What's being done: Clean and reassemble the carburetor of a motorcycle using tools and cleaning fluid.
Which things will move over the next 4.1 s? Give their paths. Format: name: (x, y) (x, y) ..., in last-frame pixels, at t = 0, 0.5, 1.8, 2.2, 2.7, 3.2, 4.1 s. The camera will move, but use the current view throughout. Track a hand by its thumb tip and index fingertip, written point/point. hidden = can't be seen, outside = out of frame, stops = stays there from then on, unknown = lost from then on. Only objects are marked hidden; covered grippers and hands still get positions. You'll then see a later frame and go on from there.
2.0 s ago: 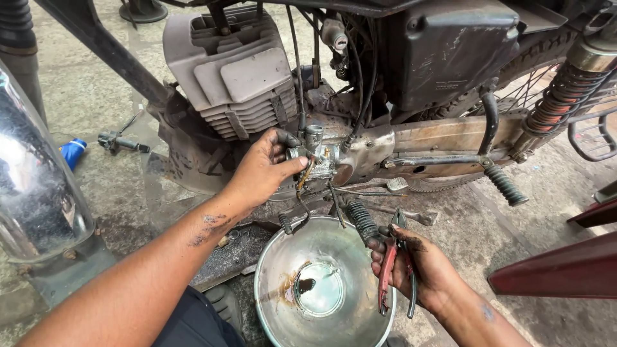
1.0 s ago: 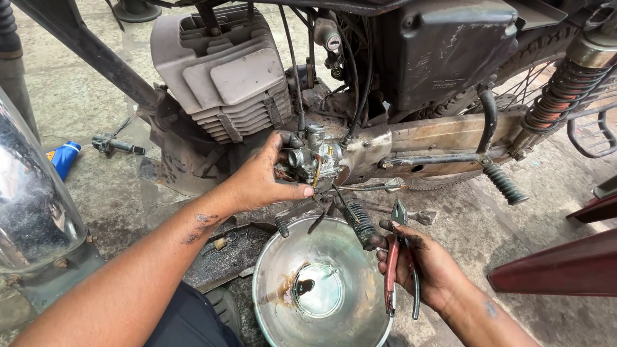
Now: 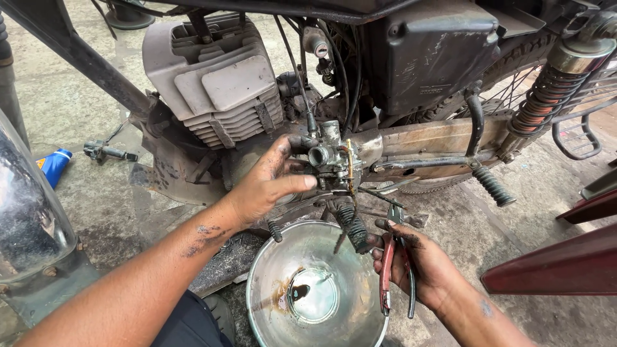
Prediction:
metal carburetor with hoses: (333, 160) (304, 170) (279, 173) (294, 173) (299, 167) (300, 167) (295, 169)
red-handled pliers: (396, 256) (396, 254) (404, 236) (418, 225) (421, 238) (483, 193) (478, 243)
left hand: (312, 188)/(317, 148) (293, 152)/(294, 135) (254, 145)/(298, 147) (297, 173)/(296, 141) (309, 181)/(298, 145) stops
right hand: (394, 225)/(386, 234) (396, 228)/(389, 240) (406, 228)/(388, 216) (419, 222)/(406, 209) (427, 222)/(411, 229) (490, 194)/(478, 174) (491, 207)/(476, 222)

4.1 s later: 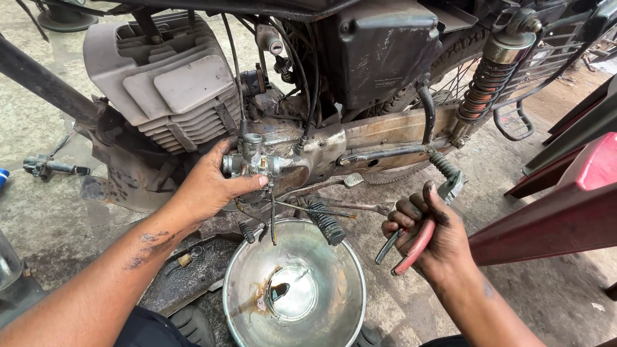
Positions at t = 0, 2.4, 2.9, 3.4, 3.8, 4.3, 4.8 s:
red-handled pliers: (427, 222) hidden hidden hidden (493, 199) (418, 228) (410, 229)
left hand: (264, 179)/(253, 144) (259, 194)/(248, 147) (260, 192)/(249, 148) (274, 185)/(231, 146) (250, 156)/(246, 145) (241, 146)/(247, 145) (238, 156)/(246, 146)

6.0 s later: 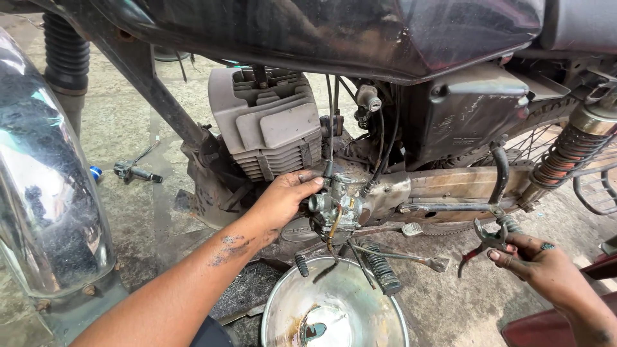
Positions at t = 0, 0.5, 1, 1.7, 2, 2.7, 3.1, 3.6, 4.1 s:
metal carburetor with hoses: (336, 204) (336, 209) (334, 207) (338, 198) (355, 190) (384, 173) (381, 173) (382, 175) (376, 172)
red-handled pliers: (490, 245) (469, 268) (458, 274) (482, 236) (510, 238) (453, 223) (482, 219) (437, 237) (465, 248)
left hand: (320, 180)/(329, 186) (327, 183)/(331, 184) (328, 180)/(330, 178) (356, 202)/(330, 174) (379, 199)/(348, 161) (401, 180)/(356, 143) (400, 179)/(358, 151) (401, 182)/(359, 156) (395, 179)/(351, 151)
right hand: (495, 257)/(499, 249) (474, 275)/(472, 260) (467, 283)/(462, 270) (475, 255)/(480, 235) (509, 242)/(514, 231) (443, 219)/(444, 212) (479, 220)/(478, 210) (424, 242)/(431, 227) (452, 255)/(460, 240)

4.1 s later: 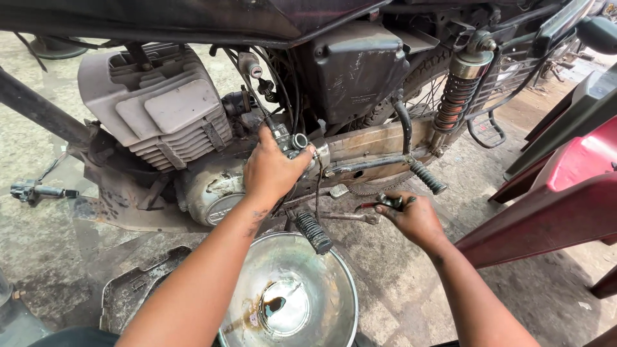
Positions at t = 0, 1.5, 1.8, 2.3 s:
metal carburetor with hoses: (292, 147) (260, 177) (270, 171) (274, 171)
red-handled pliers: (388, 202) (393, 180) (331, 226) (306, 272)
left hand: (309, 149)/(265, 130) (276, 188)/(261, 146) (296, 191)/(259, 144) (296, 190)/(257, 145)
right hand: (377, 211)/(384, 196) (390, 177)/(390, 170) (327, 236)/(327, 213) (304, 301)/(285, 283)

